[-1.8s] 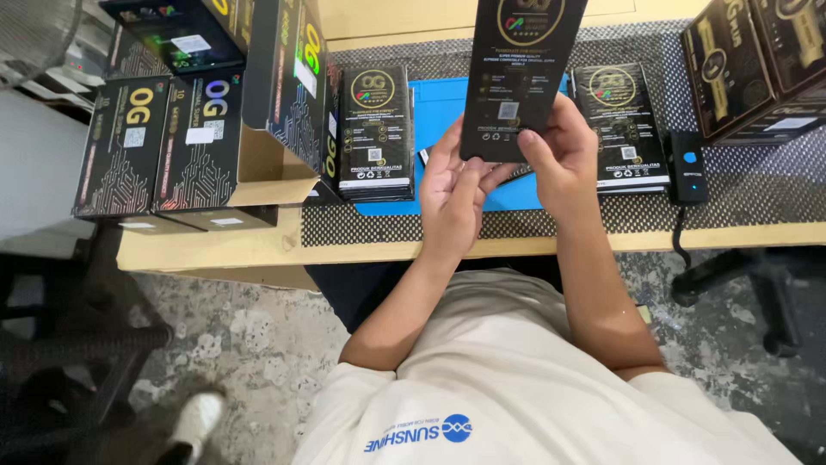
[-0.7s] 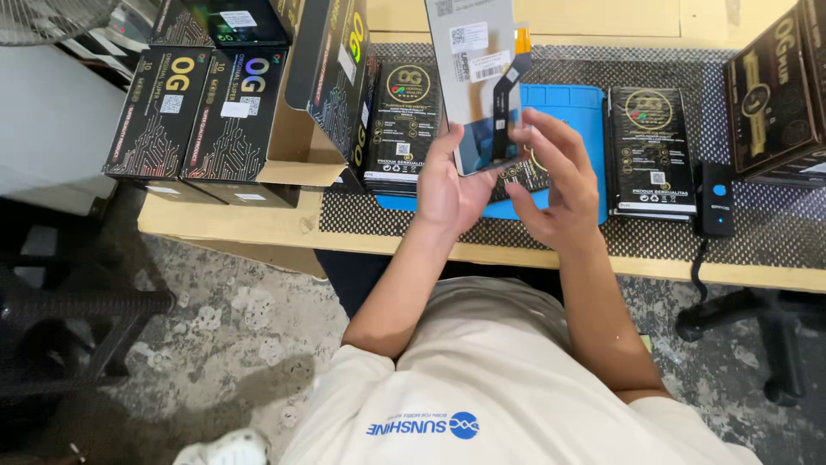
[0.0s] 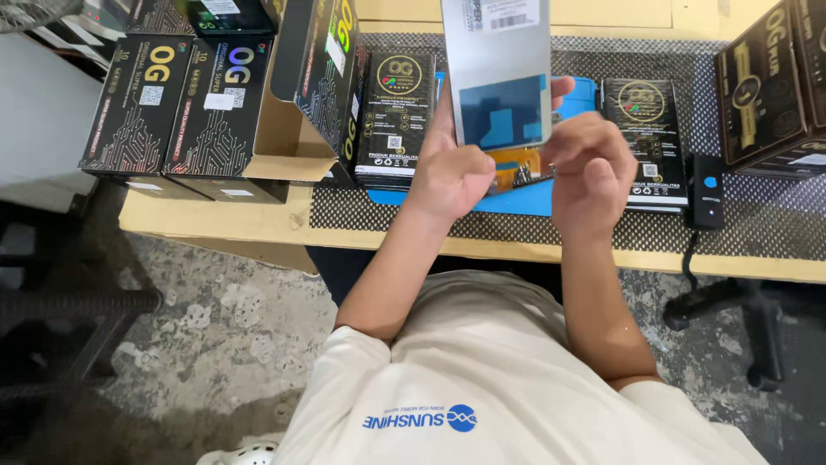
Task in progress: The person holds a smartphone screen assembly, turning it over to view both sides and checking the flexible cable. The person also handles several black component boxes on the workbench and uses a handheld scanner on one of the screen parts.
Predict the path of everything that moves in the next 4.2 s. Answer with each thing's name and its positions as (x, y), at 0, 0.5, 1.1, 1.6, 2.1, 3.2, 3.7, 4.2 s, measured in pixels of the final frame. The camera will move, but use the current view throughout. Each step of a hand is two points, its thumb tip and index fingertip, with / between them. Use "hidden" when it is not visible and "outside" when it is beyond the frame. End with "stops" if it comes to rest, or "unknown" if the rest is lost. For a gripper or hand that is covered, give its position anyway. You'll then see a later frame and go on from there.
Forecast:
phone screen assembly with orange flex cable: (498, 52) (517, 75) (520, 83) (522, 88) (519, 92) (456, 56) (439, 47) (441, 56)
left hand: (504, 158)/(497, 54) (505, 183)/(497, 76) (505, 168)/(499, 83) (507, 177)/(498, 89) (498, 186)/(485, 81) (446, 135)/(453, 59) (436, 115)/(463, 44) (441, 126)/(460, 59)
right hand: (597, 161)/(563, 162) (520, 186)/(512, 185) (511, 200)/(519, 194) (508, 204)/(513, 200) (511, 216)/(510, 208) (489, 207)/(490, 213) (503, 248)/(519, 237) (523, 305)/(518, 235)

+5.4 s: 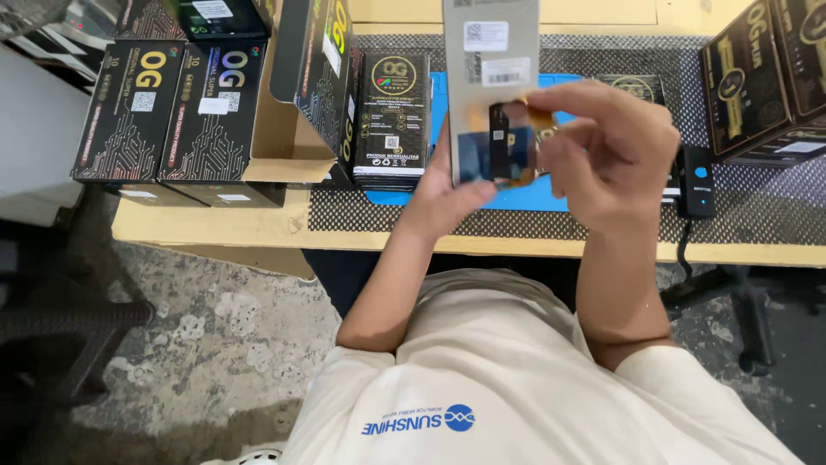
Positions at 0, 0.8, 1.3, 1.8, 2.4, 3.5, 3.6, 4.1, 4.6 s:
phone screen assembly with orange flex cable: (493, 78) (499, 83) (482, 77) (512, 91) (537, 116) (557, 205) (558, 206) (563, 189) (538, 117)
left hand: (491, 185)/(475, 102) (501, 186)/(482, 114) (507, 160)/(481, 96) (518, 178)/(506, 103) (525, 216)/(531, 132) (498, 278)/(559, 212) (501, 279)/(554, 223) (507, 266)/(557, 199) (516, 192)/(507, 90)
right hand: (552, 127)/(539, 97) (564, 158)/(603, 98) (484, 164)/(550, 98) (520, 192)/(557, 113) (548, 212)/(557, 171) (622, 220)/(628, 163) (620, 224)/(621, 152) (652, 200)/(604, 104) (516, 151)/(553, 94)

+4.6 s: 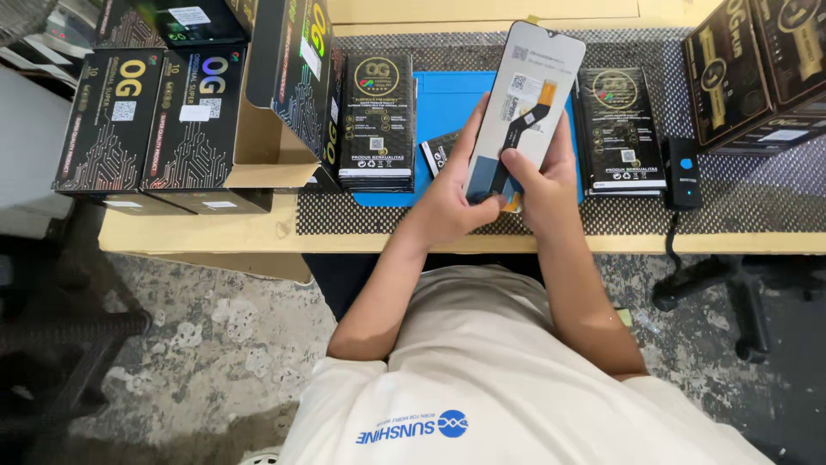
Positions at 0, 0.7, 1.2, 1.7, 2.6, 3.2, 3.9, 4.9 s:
phone screen assembly with orange flex cable: (523, 116) (549, 101) (557, 123) (538, 165) (527, 183) (522, 112) (489, 129) (470, 136)
black handheld scanner: (683, 172) (683, 172) (683, 172) (683, 172) (683, 172) (683, 172) (683, 172) (781, 188)
left hand: (503, 192)/(490, 90) (528, 205)/(536, 150) (541, 244)/(553, 225) (556, 227)/(565, 220) (540, 150)/(547, 121) (493, 162)/(465, 99) (527, 232)/(489, 149) (509, 226)/(468, 156)
right hand: (503, 150)/(538, 93) (542, 134)/(555, 77) (546, 158)/(561, 69) (541, 207)/(540, 101) (531, 218)/(524, 103) (507, 149)/(586, 67) (581, 167)/(578, 89) (750, 209)/(762, 184)

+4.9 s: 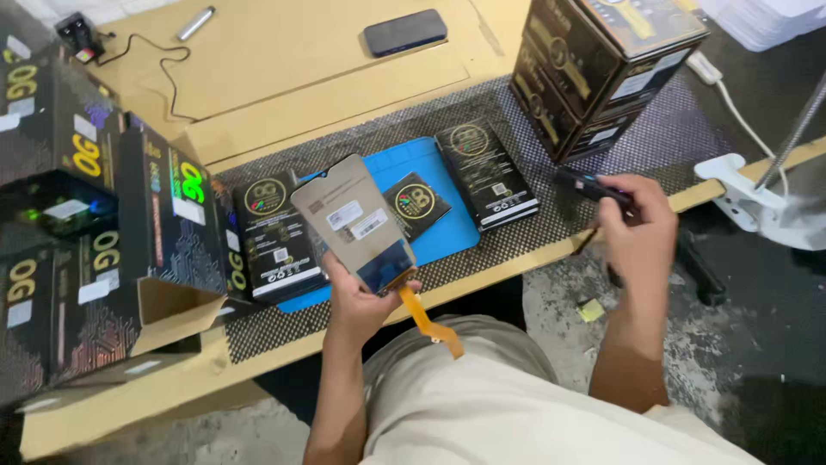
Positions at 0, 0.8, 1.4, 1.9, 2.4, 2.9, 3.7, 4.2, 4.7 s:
phone screen assembly with orange flex cable: (355, 223) (365, 219) (365, 219) (366, 220) (365, 219) (390, 210) (528, 186) (558, 173) (557, 158)
black OG screen sleeve: (407, 209) (407, 209) (407, 209) (407, 209) (407, 209) (407, 209) (407, 209) (411, 227) (425, 235)
black handheld scanner: (596, 190) (526, 269) (491, 300) (499, 294) (551, 180) (540, 191) hidden hidden hidden
left hand: (419, 287)/(362, 240) (412, 293)/(367, 233) (413, 294)/(369, 235) (413, 294)/(369, 235) (409, 280)/(365, 228) (429, 266)/(389, 220) (442, 249)/(404, 190) (429, 257)/(388, 198) (443, 269)/(405, 207)
right hand: (605, 202)/(601, 181) (518, 276)/(553, 256) (493, 318)/(510, 296) (511, 315)/(515, 288) (556, 189)/(550, 169) (546, 215)/(542, 192) (521, 223)/(525, 215) (545, 213)/(544, 204) (532, 199)/(536, 182)

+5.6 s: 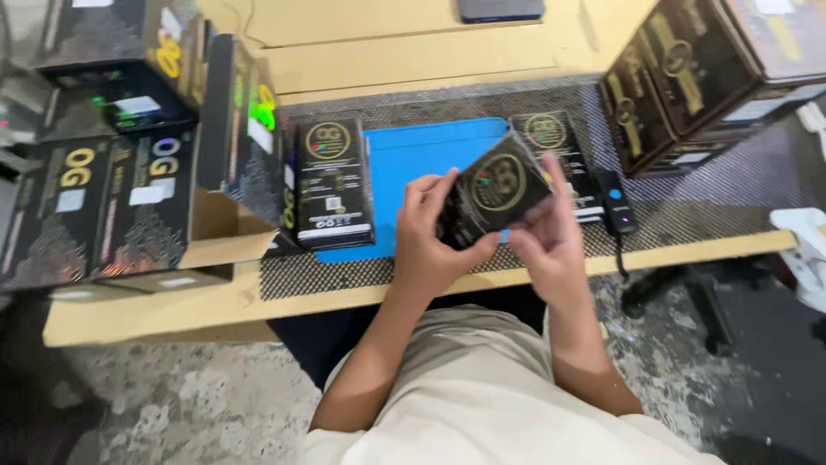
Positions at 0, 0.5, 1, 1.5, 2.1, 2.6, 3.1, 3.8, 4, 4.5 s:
black OG screen sleeve: (494, 194) (561, 143) (554, 149) (550, 157) (536, 176) stops
black OG screen sleeve: (332, 178) (332, 178) (332, 178) (332, 178) (332, 178) (337, 194) (383, 206) (495, 220) (489, 221) (496, 237)
left hand: (499, 240)/(453, 169) (556, 225)/(531, 159) (556, 220)/(547, 170) (548, 232)/(540, 179) (372, 259)/(333, 210) (366, 261)/(349, 234) (357, 270)/(366, 255) (478, 258)/(442, 183) (474, 256)/(442, 189) (478, 272)/(450, 195)
right hand: (503, 233)/(547, 159) (578, 194)/(594, 149) (577, 176)/(588, 152) (571, 172)/(577, 147) (400, 254)/(386, 224) (408, 254)/(393, 225) (444, 220)/(463, 164) (576, 224)/(574, 218) (563, 220)/(561, 213) (546, 241)/(538, 236)

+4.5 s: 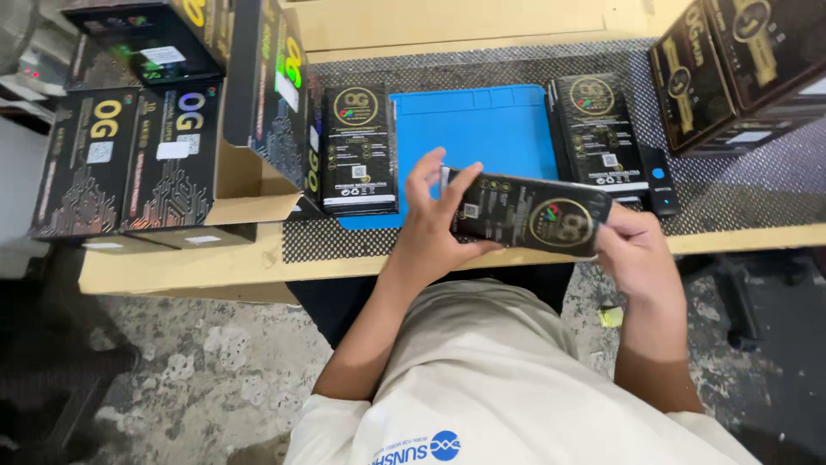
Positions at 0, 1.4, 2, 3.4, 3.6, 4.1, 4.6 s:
black OG screen sleeve: (527, 212) (458, 165) stops
black phone screen assembly: hidden (539, 169) (502, 147) (492, 135) (493, 141) (492, 127) (495, 107)
clear printed protective film: hidden (539, 169) (502, 147) (528, 197) (522, 166) (516, 154) (513, 154)
left hand: (504, 247)/(481, 164) (493, 238)/(506, 221) (493, 232)/(495, 211) (461, 224)/(465, 197) (453, 223)/(459, 190) (458, 217)/(454, 161) (428, 170)/(406, 129)
right hand: (578, 218)/(570, 213) (575, 105)/(562, 91) (552, 66)/(553, 58) (618, 185)/(615, 186) (608, 125)/(608, 129) (612, 118)/(613, 119) (604, 147)/(610, 145)

